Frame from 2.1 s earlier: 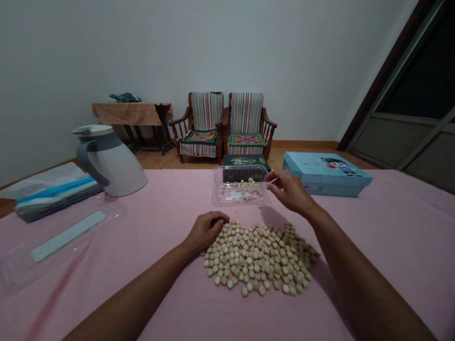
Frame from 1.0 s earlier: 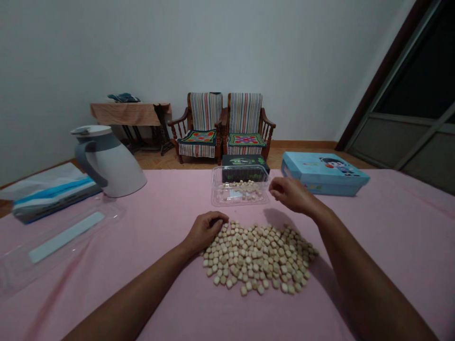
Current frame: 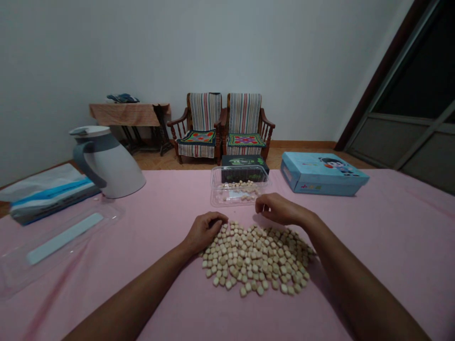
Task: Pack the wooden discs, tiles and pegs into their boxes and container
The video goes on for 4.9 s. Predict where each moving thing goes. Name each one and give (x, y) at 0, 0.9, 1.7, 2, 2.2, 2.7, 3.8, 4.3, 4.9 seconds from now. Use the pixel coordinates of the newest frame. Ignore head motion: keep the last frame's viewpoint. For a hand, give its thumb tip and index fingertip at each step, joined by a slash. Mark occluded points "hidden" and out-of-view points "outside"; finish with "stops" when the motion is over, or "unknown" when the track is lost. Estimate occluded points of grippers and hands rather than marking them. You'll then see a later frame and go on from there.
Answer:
left hand: (223, 223)/(229, 223) (223, 222)/(229, 223) (210, 211)/(216, 211) (207, 208)/(211, 208) (208, 209)/(212, 208) (210, 210)/(213, 210) stops
right hand: (266, 213)/(259, 215) (256, 211)/(251, 212) (263, 185)/(258, 179) (245, 218)/(237, 216) (239, 225)/(234, 224) (256, 191)/(250, 183) (247, 202)/(241, 197) (254, 225)/(249, 226) (248, 213)/(242, 213)

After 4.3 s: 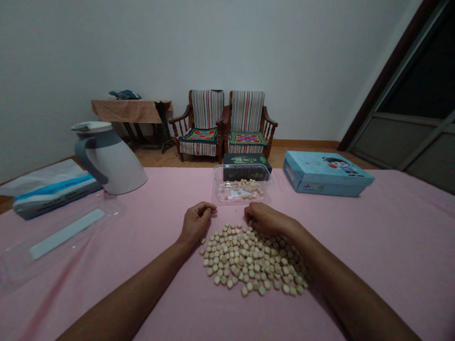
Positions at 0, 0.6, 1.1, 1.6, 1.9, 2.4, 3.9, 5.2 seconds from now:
right hand: (255, 224)/(250, 225) (250, 212)/(243, 212) (246, 214)/(241, 214) (240, 223)/(233, 222) (234, 228)/(230, 226) (255, 188)/(250, 181) (252, 228)/(247, 229) (256, 189)/(249, 181)

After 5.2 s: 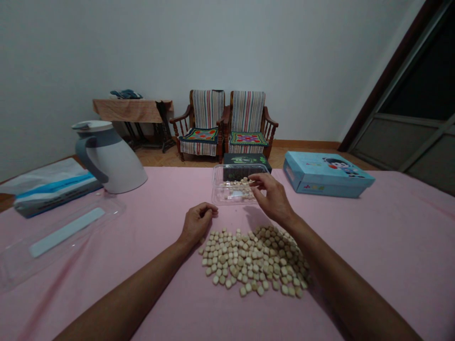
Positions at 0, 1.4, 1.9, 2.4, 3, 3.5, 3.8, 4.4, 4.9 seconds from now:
right hand: (256, 189)/(249, 181) (255, 189)/(248, 180) (227, 231)/(218, 234) (250, 193)/(243, 184) (248, 243)/(241, 240) (255, 191)/(249, 184) (245, 228)/(237, 230) (253, 188)/(247, 182) (276, 207)/(269, 210)

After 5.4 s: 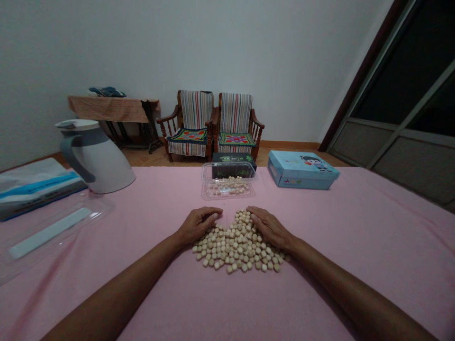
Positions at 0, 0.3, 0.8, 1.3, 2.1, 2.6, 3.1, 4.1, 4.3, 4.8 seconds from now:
left hand: (218, 216)/(222, 213) (215, 211)/(221, 207) (210, 217)/(214, 210) (206, 223)/(211, 222) (221, 208)/(225, 212) (217, 175)/(222, 170) (217, 218)/(225, 217) (221, 217)/(225, 215) (220, 188)/(223, 186) (227, 213)/(230, 218)
right hand: (252, 218)/(246, 209) (233, 219)/(225, 211) (259, 190)/(251, 199) (260, 192)/(256, 201) (259, 195)/(256, 202) stops

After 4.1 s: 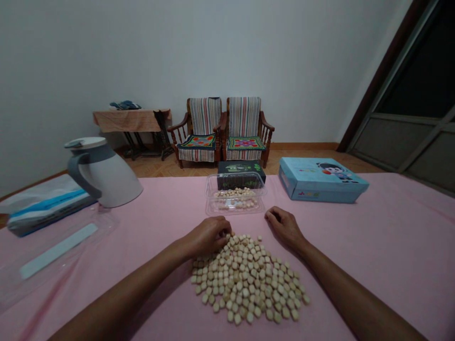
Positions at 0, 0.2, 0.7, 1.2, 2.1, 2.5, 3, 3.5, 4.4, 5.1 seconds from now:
left hand: (226, 240)/(231, 237) (224, 206)/(228, 204) (232, 235)/(236, 239) (229, 222)/(235, 224) (219, 243)/(230, 243) (225, 197)/(234, 189) (226, 242)/(235, 243) (224, 224)/(232, 222) (221, 245)/(227, 245) (212, 248)/(219, 246)

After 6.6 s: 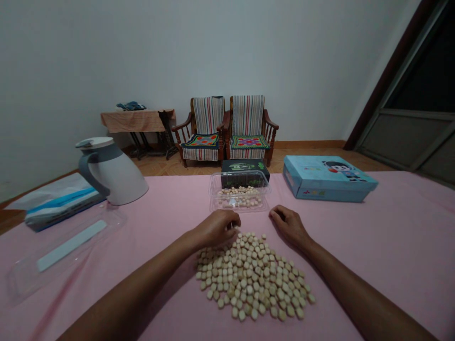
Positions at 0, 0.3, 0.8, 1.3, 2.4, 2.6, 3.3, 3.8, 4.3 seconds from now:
left hand: (234, 230)/(240, 229) (237, 201)/(242, 197) (234, 239)/(243, 239) (228, 192)/(235, 187) (233, 200)/(238, 199) (243, 236)/(253, 234) (235, 205)/(238, 202) (234, 242)/(241, 242) (236, 204)/(239, 204)

